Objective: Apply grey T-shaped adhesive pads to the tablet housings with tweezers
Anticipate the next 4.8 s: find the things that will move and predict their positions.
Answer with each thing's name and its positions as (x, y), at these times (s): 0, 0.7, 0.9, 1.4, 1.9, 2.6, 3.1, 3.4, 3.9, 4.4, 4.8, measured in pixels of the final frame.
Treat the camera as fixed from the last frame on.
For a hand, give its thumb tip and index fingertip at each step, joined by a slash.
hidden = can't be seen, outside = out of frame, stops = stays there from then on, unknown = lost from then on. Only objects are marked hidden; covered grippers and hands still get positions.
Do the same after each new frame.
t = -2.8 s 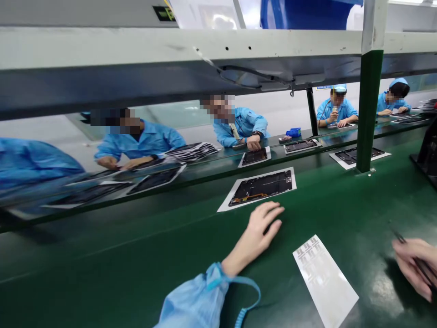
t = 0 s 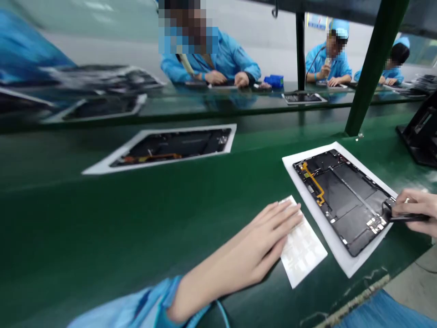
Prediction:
black tweezers: (408, 218) (308, 228) (313, 225) (313, 224) (309, 223) (316, 214) (407, 245) (401, 248) (404, 248) (404, 247) (407, 241)
white sheet of grey adhesive pads: (300, 244) (304, 242) (302, 241) (301, 241) (300, 240) (300, 240) (298, 222) stops
grey T-shaped adhesive pad: hidden hidden hidden hidden (295, 261) (300, 256) (352, 247) (350, 251) stops
left hand: (283, 240)/(304, 220) (299, 245)/(309, 213) (296, 255)/(308, 211) (298, 259)/(310, 220) (295, 260)/(311, 215) (292, 257)/(310, 209) (350, 272)/(350, 266) (346, 266)/(348, 264) (343, 263)/(348, 265) (344, 267)/(353, 262) (335, 263)/(353, 261)
right hand: (403, 216)/(391, 219) (292, 242)/(300, 248) (299, 235)/(311, 244) (299, 231)/(313, 242) (291, 234)/(303, 244) (297, 221)/(312, 238) (376, 236)/(386, 254) (368, 241)/(380, 257) (370, 239)/(381, 256) (369, 237)/(382, 256) (376, 236)/(384, 247)

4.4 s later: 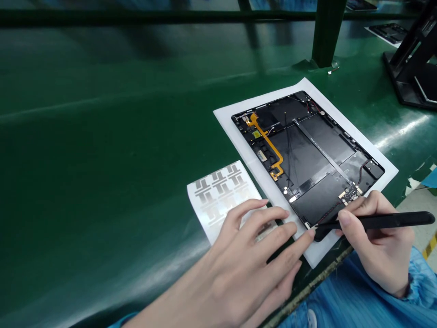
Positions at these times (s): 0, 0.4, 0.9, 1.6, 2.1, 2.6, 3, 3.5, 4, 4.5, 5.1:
black tweezers: (377, 221) (382, 213) (364, 205) (359, 204) (359, 208) (362, 206) (361, 207) (367, 218) (365, 218) (356, 204) (361, 200)
left hand: (299, 256)/(313, 240) (288, 252)/(314, 238) (296, 255)/(314, 241) (296, 253)/(316, 236) (295, 257)/(316, 238) (293, 259)/(314, 243) (275, 244)/(308, 229) (276, 241)/(309, 228) (277, 246)/(311, 230) (280, 258)/(309, 242) (272, 258)/(308, 243)
right hand: (334, 212)/(348, 234) (343, 209)/(352, 223) (328, 205)/(337, 221) (323, 203)/(332, 223) (323, 210)/(335, 228) (329, 205)/(342, 226) (326, 208)/(343, 231) (325, 222)/(337, 237) (327, 221)/(335, 231) (326, 218)/(334, 222) (331, 210)/(339, 215)

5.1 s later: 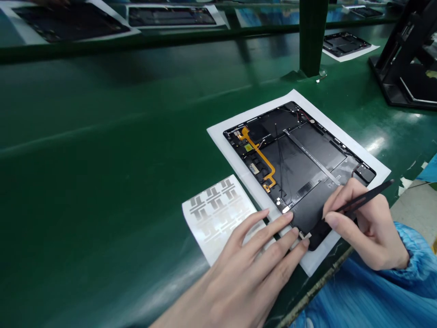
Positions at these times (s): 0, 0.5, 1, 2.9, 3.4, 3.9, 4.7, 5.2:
black tweezers: (351, 207) (354, 202) (344, 205) hidden (238, 136) (238, 139) (239, 141) (236, 145)
white sheet of grey adhesive pads: (221, 220) (221, 220) (221, 220) (250, 237) (222, 250) (223, 243) stops
left hand: (268, 271)/(305, 252) (294, 280)/(313, 248) (244, 124)/(234, 123) (224, 204)/(229, 203) (167, 196)/(177, 205) (86, 152)/(99, 188) (92, 156)/(102, 189) (125, 169)/(122, 196)
right hand: (323, 219)/(330, 223) (327, 211)/(337, 218) (320, 208)/(330, 221) unknown

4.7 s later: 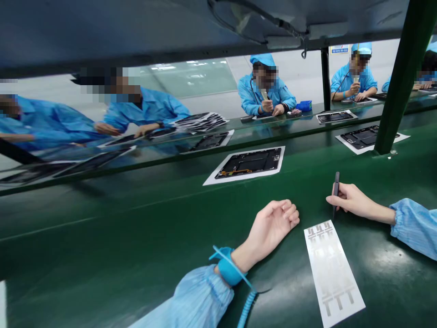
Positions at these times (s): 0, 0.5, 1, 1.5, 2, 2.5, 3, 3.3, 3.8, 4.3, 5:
black tweezers: (336, 194) (333, 196) (337, 182) hidden hidden hidden (351, 173) outside (418, 232) (352, 242) (352, 239)
white sheet of grey adhesive pads: (332, 272) (332, 272) (332, 272) (332, 272) (332, 272) (332, 272) (327, 262) (326, 272) (334, 278) (331, 278) (331, 277)
black tablet housing on white liner: (367, 138) (367, 138) (367, 138) (356, 140) (349, 143) (343, 145) (332, 171) (372, 220) (382, 226) stops
left hand: (287, 193)/(286, 209) (293, 201)/(289, 215) (296, 206)/(291, 215) (299, 213)/(289, 217) (299, 212)/(290, 219) (303, 214)/(296, 223) (327, 264)/(340, 250) (319, 275)/(330, 250) (338, 303)/(339, 245) (334, 307)/(351, 258) (325, 299)/(348, 266)
right hand: (325, 200)/(332, 201) (322, 198)/(331, 202) (324, 178)/(330, 190) (326, 149)/(329, 145) (324, 151)/(327, 147) (320, 155)/(322, 151) (357, 181)/(355, 179) outside/(430, 263) (395, 214)/(384, 246) (334, 253)/(347, 255) (339, 248)/(350, 255)

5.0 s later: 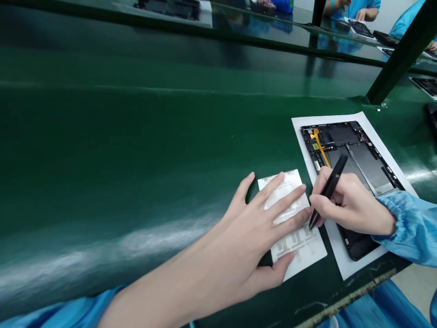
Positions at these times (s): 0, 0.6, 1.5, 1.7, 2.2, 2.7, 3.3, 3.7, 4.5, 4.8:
black tweezers: (328, 190) (425, 222) (422, 253) (422, 255) (420, 254) (414, 243) (415, 242) (409, 240) (412, 249) (419, 240)
white sheet of grey adhesive pads: (291, 224) (295, 225) (297, 212) stops
grey T-shaped adhesive pad: (309, 231) (369, 240) (360, 240) (359, 240) (357, 239) (354, 238) (357, 239) stops
left hand: (281, 243)/(312, 214) (304, 263)/(324, 237) (324, 256)/(346, 251) (326, 257)/(347, 252) (323, 252)/(352, 249) (321, 250)/(348, 249) (318, 252)/(351, 250) (321, 244)/(350, 239) (321, 245)/(348, 241) (325, 249)/(347, 252)
right hand: (311, 199)/(323, 207) (394, 221)/(398, 230) (380, 234)/(396, 256) (378, 234)/(394, 256) (377, 236)/(393, 257) (374, 233)/(386, 249) (376, 232)/(391, 251) (374, 228)/(388, 255) (372, 246)/(386, 258) (389, 244)/(395, 246)

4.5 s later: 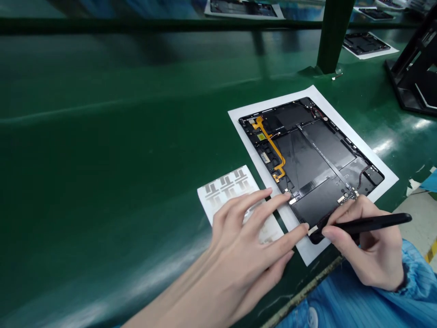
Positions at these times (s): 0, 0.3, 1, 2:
black tweezers: (362, 225) (362, 216) (362, 205) (357, 202)
left hand: (273, 245)/(306, 232) (274, 250)/(306, 243) (266, 251)/(308, 239) (292, 231)/(307, 225)
right hand: (322, 233)/(336, 243) (330, 230)/(339, 229) (326, 213)/(338, 217) (330, 207)/(339, 217)

